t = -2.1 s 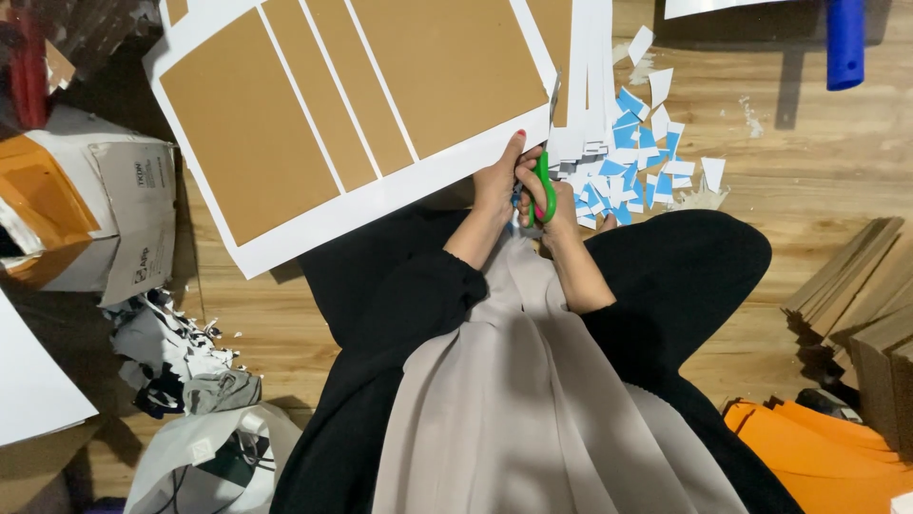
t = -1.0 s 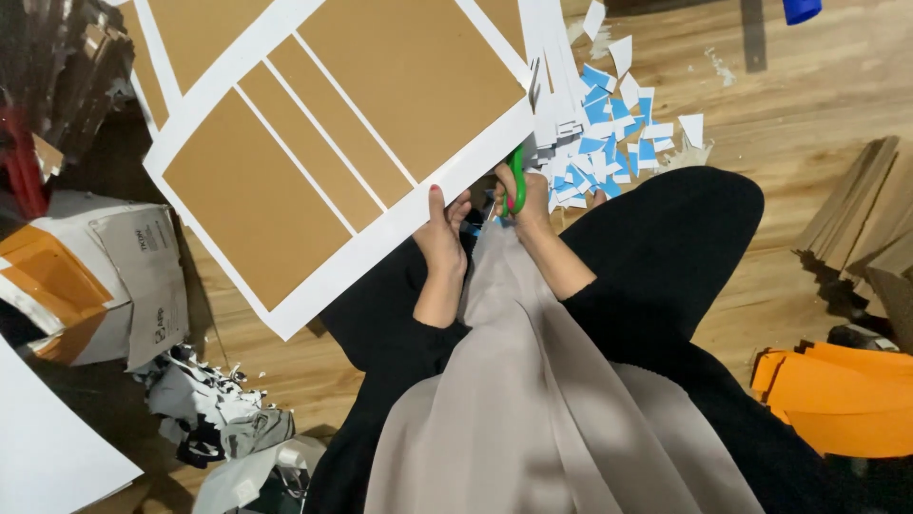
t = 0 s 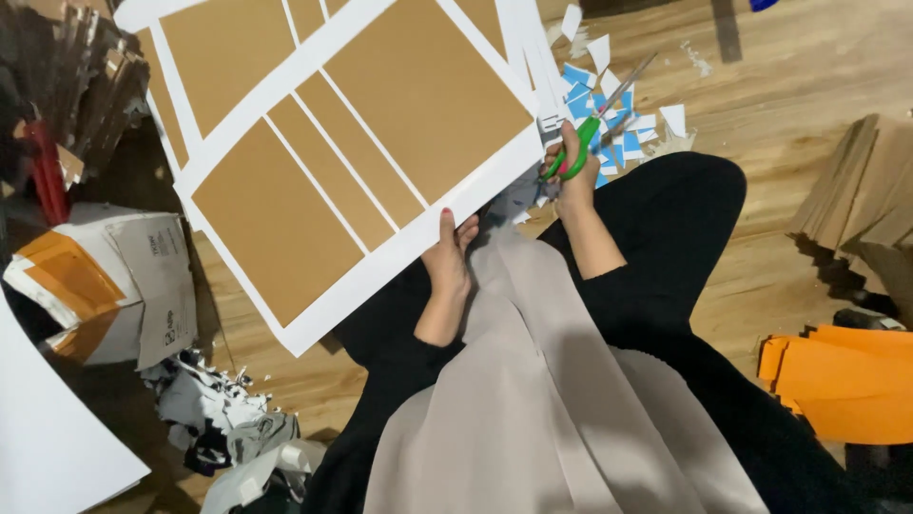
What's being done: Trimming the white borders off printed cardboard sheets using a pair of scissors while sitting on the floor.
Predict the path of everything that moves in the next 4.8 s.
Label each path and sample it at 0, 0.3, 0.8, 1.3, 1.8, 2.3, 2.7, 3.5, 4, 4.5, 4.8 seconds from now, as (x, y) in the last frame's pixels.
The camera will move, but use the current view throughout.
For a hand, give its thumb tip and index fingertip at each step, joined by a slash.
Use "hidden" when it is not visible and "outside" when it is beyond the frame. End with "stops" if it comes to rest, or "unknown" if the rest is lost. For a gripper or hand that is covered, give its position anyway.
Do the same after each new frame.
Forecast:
green-handled scissors: (593, 126) (599, 106) (573, 117) (504, 149) (477, 164) (504, 138) (498, 122) (490, 169) (486, 191) (498, 180) (492, 189)
white sheet with brown cardboard panels: (357, 157) (370, 158) (330, 111) (302, 57) (277, 75) (289, 82) (292, 75) (292, 78) (294, 78) (279, 81) (271, 76)
left hand: (444, 208)/(449, 212) (438, 243)/(436, 247) (344, 240)/(340, 246) (241, 172)/(236, 168) (218, 198)/(206, 185) (355, 201)/(359, 187) (445, 168)/(461, 181) (443, 143)/(445, 149) (441, 138)/(446, 144) (431, 158)/(435, 157) (463, 191)/(463, 175)
right hand: (569, 121)/(554, 149) (556, 113)/(562, 125) (527, 146)/(534, 151) (464, 176)/(474, 182) (446, 191)/(450, 201) (464, 160)/(469, 167) (465, 158)/(471, 160) (484, 198)/(495, 202) (478, 227)/(483, 224) (478, 203)/(489, 221) (469, 204)/(478, 215)

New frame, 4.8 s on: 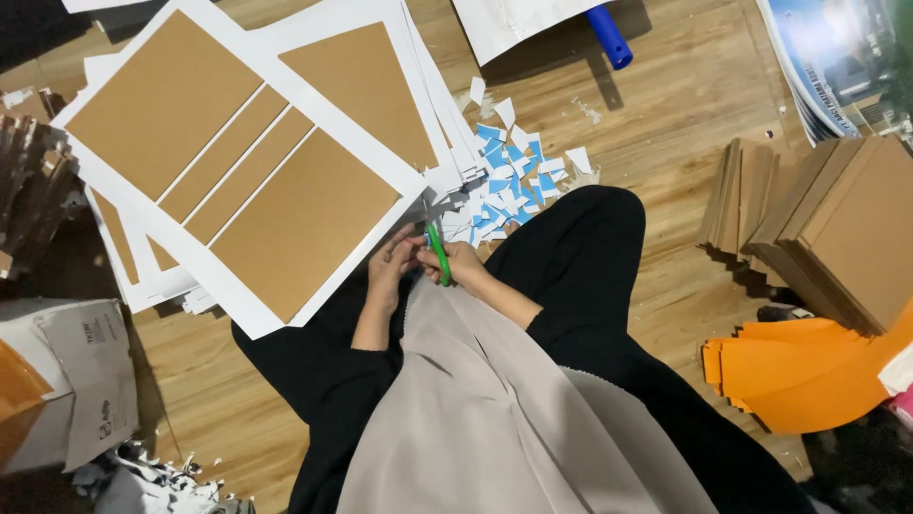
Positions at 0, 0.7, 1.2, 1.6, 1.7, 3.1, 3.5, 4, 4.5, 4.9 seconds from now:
green-handled scissors: (434, 237) (429, 245) (425, 246) (408, 262) (409, 256) (403, 258) stops
left hand: (409, 242)/(409, 230) (369, 278)/(362, 214) (386, 300)/(352, 223) (374, 298)/(338, 230) (374, 295)/(342, 228) (376, 269)/(387, 248) (385, 267)/(390, 249) stops
right hand: (415, 252)/(426, 262) (404, 274)/(407, 272) (405, 275)/(404, 272) (397, 296)/(400, 296) (399, 295)/(402, 295) (423, 289)/(424, 279) stops

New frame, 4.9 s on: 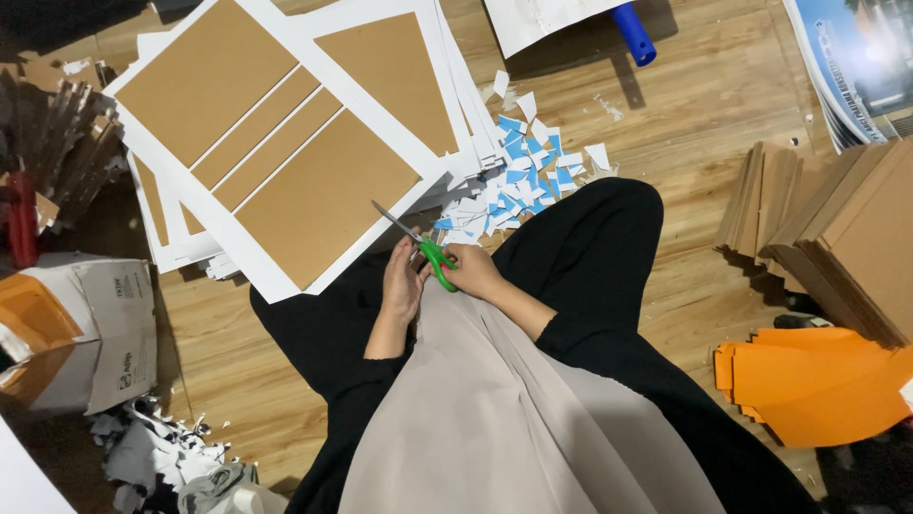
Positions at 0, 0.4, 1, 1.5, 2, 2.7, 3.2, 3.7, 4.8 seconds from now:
green-handled scissors: (422, 244) (421, 244) (424, 243) (426, 232) (468, 198) (489, 163) (477, 167) hidden hidden
white sheet with brown cardboard panels: (267, 140) (267, 140) (272, 138) (281, 134) (316, 102) outside stops
left hand: (409, 244)/(415, 230) (365, 230)/(376, 226) (360, 219)/(368, 230) (367, 222)/(374, 230) (369, 205)/(365, 209) (434, 233)/(433, 230) (419, 246)/(410, 239) (503, 124)/(498, 118) outside
right hand: (441, 272)/(443, 261) (440, 272)/(442, 262) (441, 270)/(443, 260) (444, 261)/(444, 248) (457, 230)/(462, 217) (482, 202)/(484, 182) (730, 216)/(732, 207) (692, 268)/(701, 259) unknown

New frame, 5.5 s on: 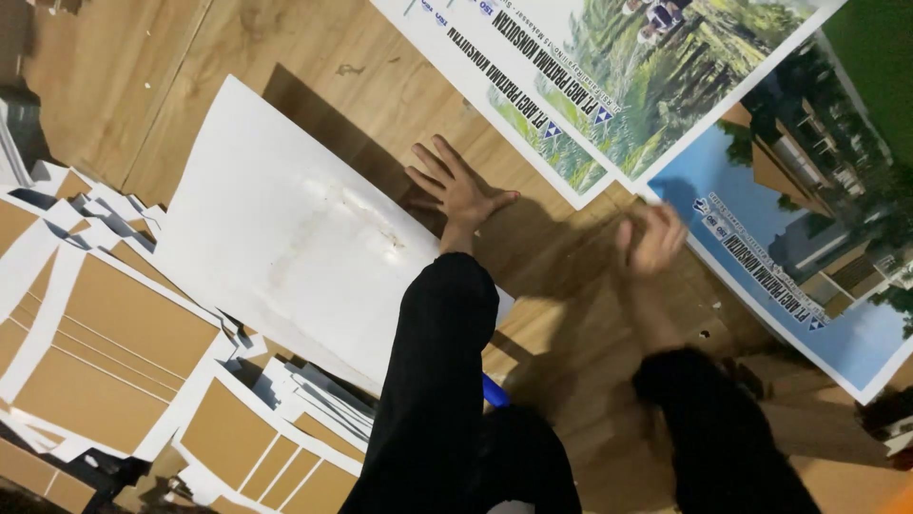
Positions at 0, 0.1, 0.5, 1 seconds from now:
left hand: (519, 193)/(436, 138) (513, 207)/(430, 152) (452, 257)/(359, 206) (478, 180)/(383, 118)
right hand: (620, 230)/(641, 210) (622, 203)/(647, 167) (555, 261)/(586, 219) (589, 164)/(614, 120)

